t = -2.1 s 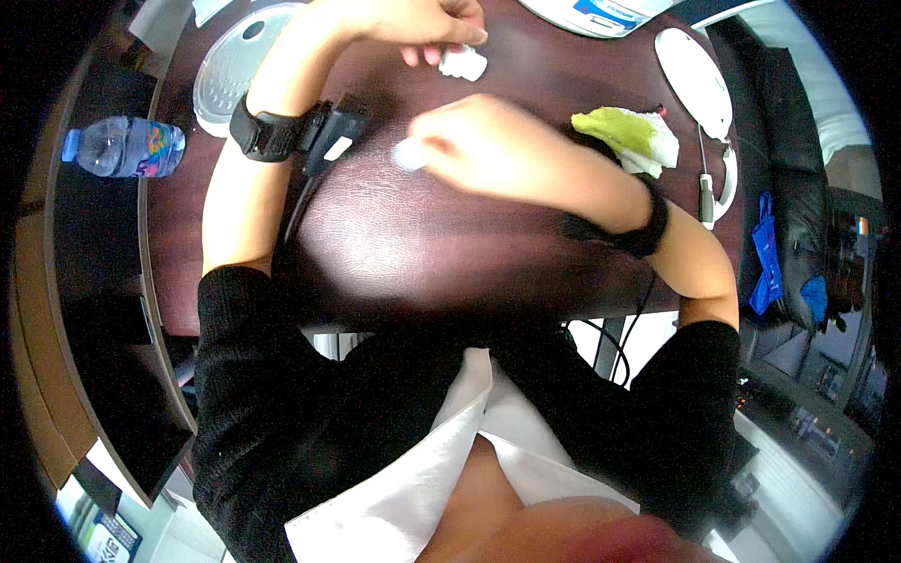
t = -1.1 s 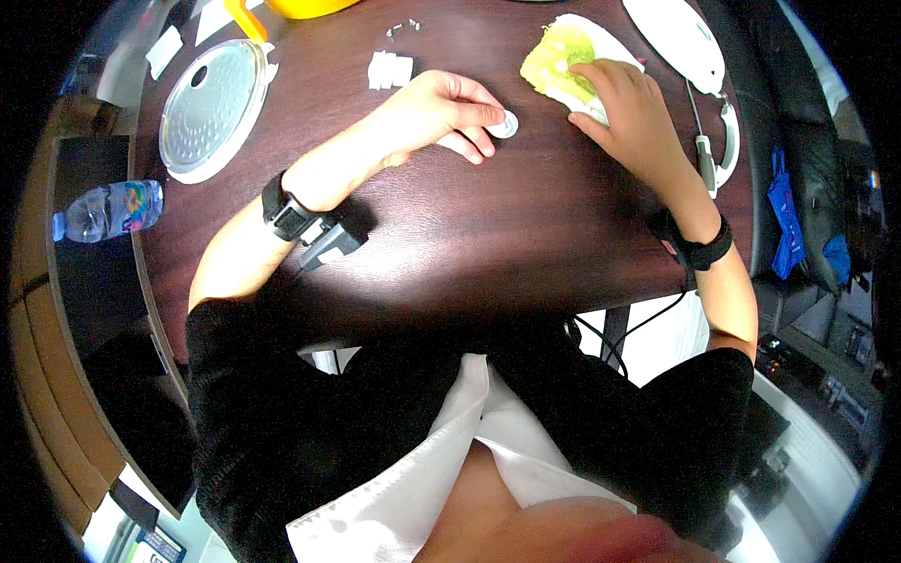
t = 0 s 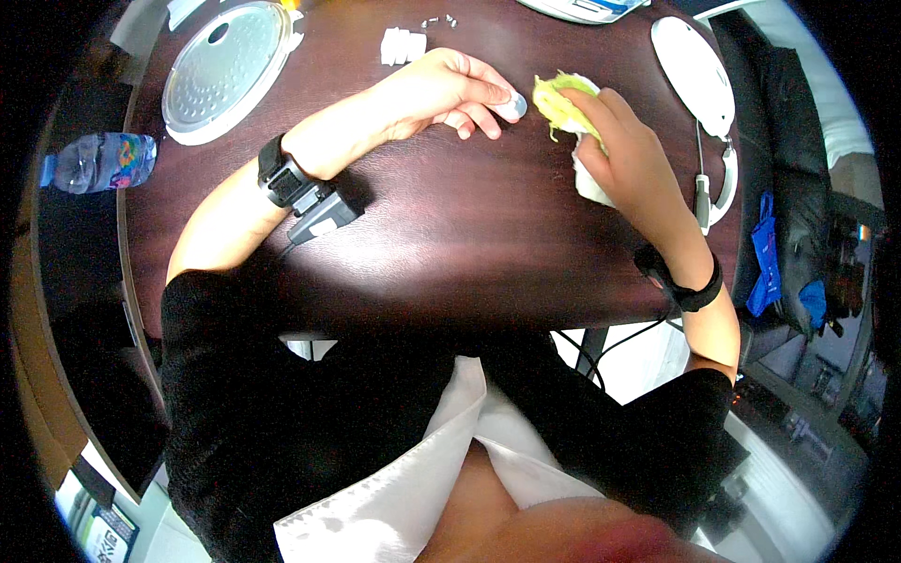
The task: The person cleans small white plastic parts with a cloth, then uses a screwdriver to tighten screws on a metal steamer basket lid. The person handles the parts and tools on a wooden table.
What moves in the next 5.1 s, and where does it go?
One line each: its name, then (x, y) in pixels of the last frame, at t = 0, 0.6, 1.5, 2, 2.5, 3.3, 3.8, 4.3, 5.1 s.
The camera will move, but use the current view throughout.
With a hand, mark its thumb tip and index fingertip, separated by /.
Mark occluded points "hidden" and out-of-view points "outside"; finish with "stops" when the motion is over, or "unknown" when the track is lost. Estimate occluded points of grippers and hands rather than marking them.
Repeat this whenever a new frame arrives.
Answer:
green and white cloth: (577, 124) (577, 112) (541, 111) (587, 121) (554, 120) (581, 130) (551, 116) (547, 125) (541, 138)
left hand: (508, 94)/(515, 98) (510, 91)/(519, 94) (514, 100)/(523, 103) (516, 100)/(530, 101) (512, 102)/(520, 106) (513, 97)/(528, 100) (514, 97)/(525, 98) (514, 104)/(526, 110) (511, 102)/(528, 114)
right hand: (584, 138)/(563, 93) (579, 130)/(563, 91) (553, 157)/(521, 122) (597, 149)/(574, 117) (564, 161)/(538, 129) (585, 162)/(569, 132) (546, 120)/(548, 98) (533, 118)/(539, 98) (512, 116)/(537, 111)

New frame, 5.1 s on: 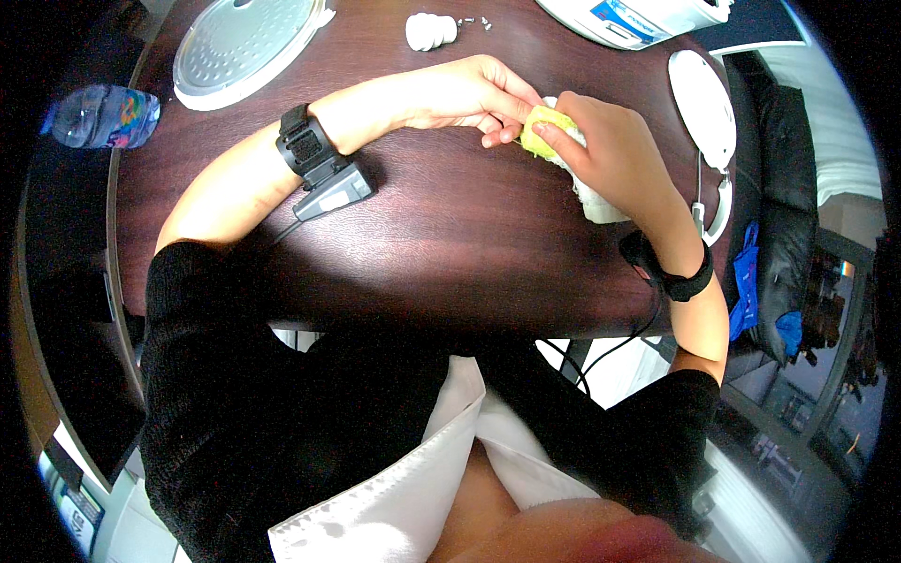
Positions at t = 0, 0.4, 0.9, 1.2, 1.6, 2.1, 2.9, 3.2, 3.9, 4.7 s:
small translucent round seal: hidden (546, 120) (545, 124) (544, 127) (543, 129) (542, 133) (544, 136) (546, 129) (558, 101) hidden
green and white cloth: (566, 151) (598, 147) (562, 152) (599, 144) (562, 155) (593, 144) (663, 124) (665, 134) stops
white slotted plastic valve body: (442, 30) (442, 30) (442, 30) (442, 30) (442, 30) (442, 30) (442, 30) (442, 30) (442, 30) (554, 49)
white round plastic cap: (418, 32) (418, 32) (418, 32) (418, 32) (418, 32) (418, 32) (418, 32) (418, 32) (418, 32) (522, 40)
left hand: (537, 111)/(548, 125) (539, 113)/(547, 128) (530, 123)/(542, 136) (538, 122)/(545, 136) (533, 126)/(544, 139) (539, 130)/(545, 142) (540, 133)/(541, 145) (541, 125)/(542, 138) (477, 34)/(461, 18) (498, 59)/(541, 17)
right hand: (538, 126)/(559, 124) (578, 122)/(599, 125) (547, 125)/(575, 123) (587, 131)/(609, 125) (540, 146)/(566, 128) (585, 152)/(605, 133) (661, 118)/(684, 115) (564, 141)/(585, 125) (566, 121)/(583, 113) (561, 27)/(547, 79)

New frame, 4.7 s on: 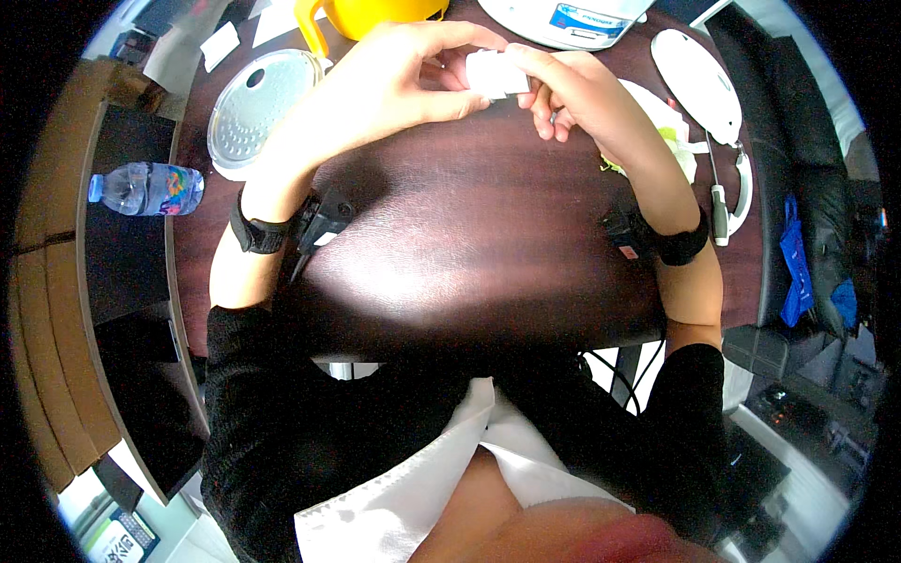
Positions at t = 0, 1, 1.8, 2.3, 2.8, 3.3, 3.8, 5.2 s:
green and white cloth: (662, 129) (662, 129) (662, 129) (641, 150) (659, 154) (685, 206) (685, 204) (699, 196)
white slotted plastic valve body: (510, 75) (558, 63) (540, 85) (454, 104) (580, 97) (661, 148) (649, 118) (659, 142)
white round plastic cap: (480, 75) (450, 125) hidden hidden (392, 118) stops
left hand: (467, 98)/(494, 47) (441, 135)/(469, 107) (525, 115)/(536, 52) (479, 136)/(478, 91) (585, 126)/(600, 101) (682, 189)/(688, 153) (684, 143)/(685, 119) (658, 172)/(671, 127)
right hand: (508, 52)/(522, 101) (573, 42)/(547, 76) (551, 55)/(520, 97) (622, 138)/(614, 93) (658, 133)/(656, 110) (676, 168)/(681, 144) (681, 166)/(670, 146) (670, 160)/(683, 118)

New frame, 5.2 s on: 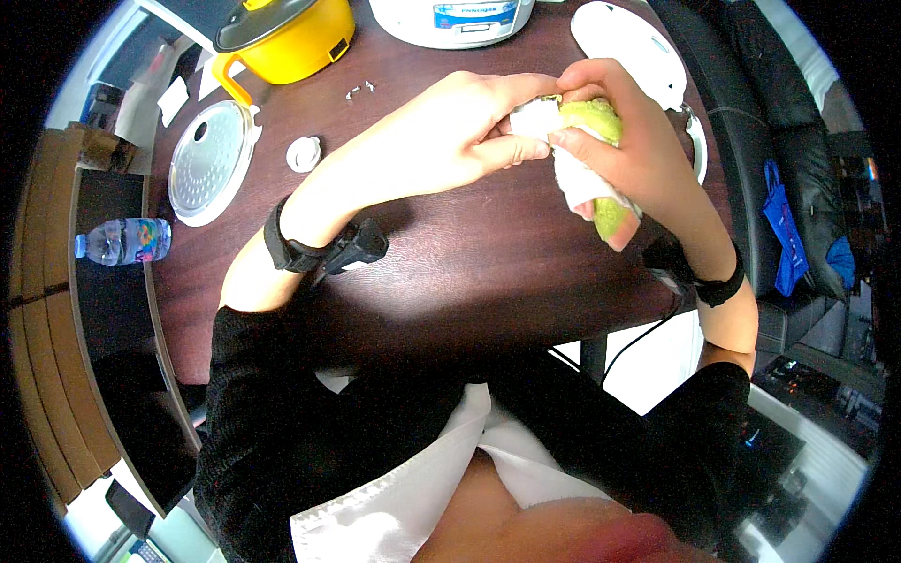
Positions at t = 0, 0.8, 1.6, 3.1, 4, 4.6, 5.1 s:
green and white cloth: (594, 166) (554, 149) (593, 170) (566, 159) (551, 133) (538, 135) (543, 139)
white slotted plastic valve body: (535, 120) (519, 89) (544, 97) (559, 92) (534, 67) (529, 71) (537, 65)
left hand: (541, 152)/(559, 99) (523, 101)/(553, 57) (541, 116)/(570, 72) (552, 115)/(568, 59) (531, 75)/(528, 60) (519, 73)/(510, 75) (524, 84)/(521, 58)
right hand: (561, 136)/(567, 86) (544, 124)/(560, 87) (571, 119)/(553, 104) (574, 121)/(563, 81) (554, 90)/(577, 69) (541, 106)/(563, 89) (540, 105)/(563, 91)

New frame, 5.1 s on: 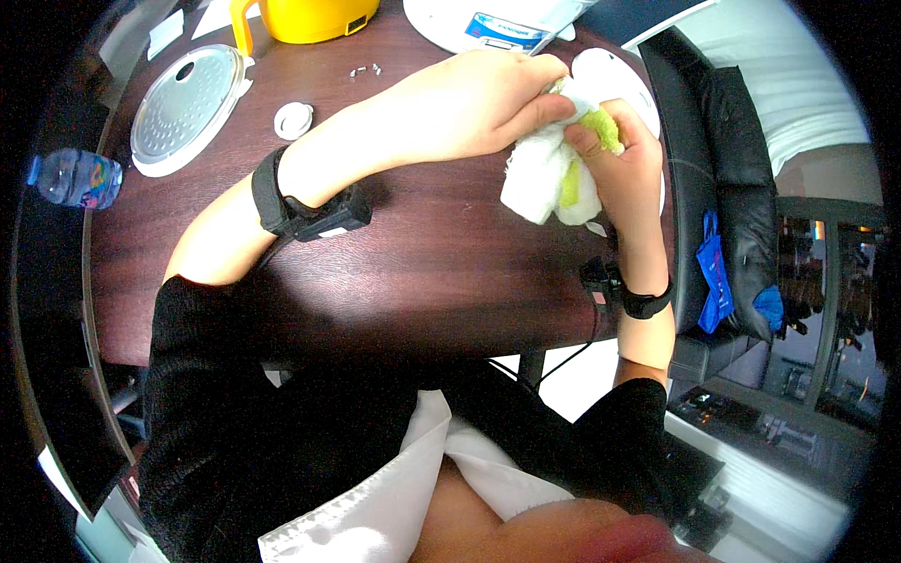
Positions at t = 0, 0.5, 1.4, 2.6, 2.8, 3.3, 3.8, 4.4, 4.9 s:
green and white cloth: (560, 162) (574, 170) (594, 137) (553, 162) (564, 163) (569, 155) (578, 169) stops
white slotted plastic valve body: (570, 97) (579, 96) (560, 69) (540, 97) (554, 82) (553, 83) (562, 87) (567, 99) (566, 99)
left hand: (557, 110)/(555, 86) (561, 110)/(568, 86) (546, 61)/(535, 99) (547, 117)/(524, 101) (557, 108)/(540, 88) (554, 93)/(549, 85) (558, 102)/(577, 88) (556, 117)/(582, 89) (561, 121)/(581, 84)
right hand: (556, 130)/(575, 124) (576, 124)/(569, 120) (596, 122)/(630, 98) (536, 129)/(543, 82) (574, 108)/(559, 79) (550, 123)/(558, 114) (566, 119)/(553, 108) (569, 127)/(548, 119) (571, 130)/(552, 112)

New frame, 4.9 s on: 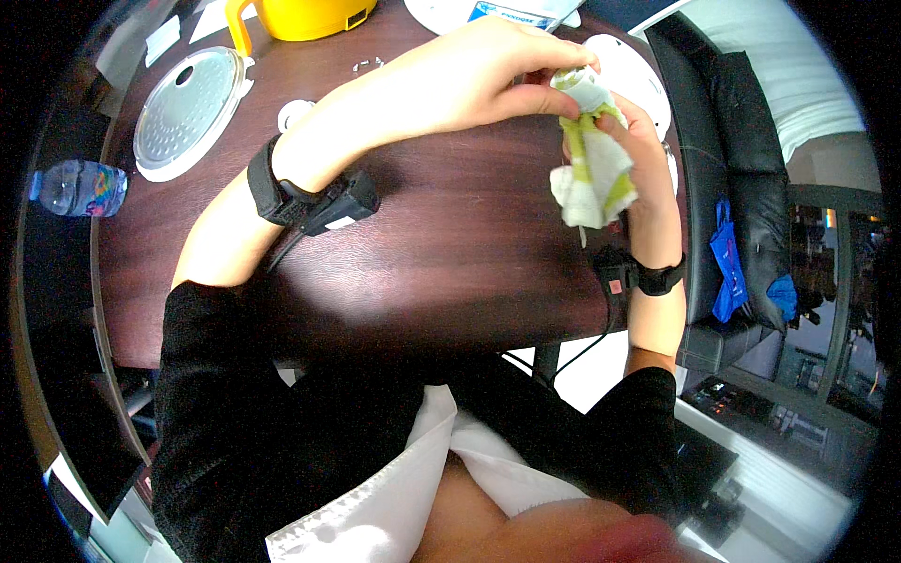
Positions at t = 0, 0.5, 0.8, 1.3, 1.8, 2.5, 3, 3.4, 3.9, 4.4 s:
green and white cloth: (593, 165) (631, 127) (627, 153) (633, 145) (555, 137) (521, 115) (530, 109) (523, 111) (510, 80) (547, 118)
white slotted plastic valve body: (579, 87) (430, 89) (364, 102) (363, 134) (363, 134) hidden hidden hidden hidden hidden
white round plastic cap: (296, 114) (296, 114) (300, 111) (308, 105) (317, 99) (486, 53) (525, 38) (502, 1) (526, 16) (546, 31)
left hand: (574, 110)/(593, 73) outside (365, 112)/(356, 107) (331, 132)/(326, 90) (318, 124)/(314, 83) (489, 82)/(505, 26) (568, 65)/(530, 24) (536, 15)/outside outside/(530, 18) (546, 45)/(558, 2)
right hand: (584, 120)/(564, 101) (668, 89)/(639, 74) (656, 123)/(639, 105) (679, 103)/(651, 83) (562, 103)/(573, 65) (506, 88)/(523, 51) (519, 65)/(563, 18) (541, 34)/(492, 26) (507, 65)/(522, 27) (554, 51)/(524, 45)

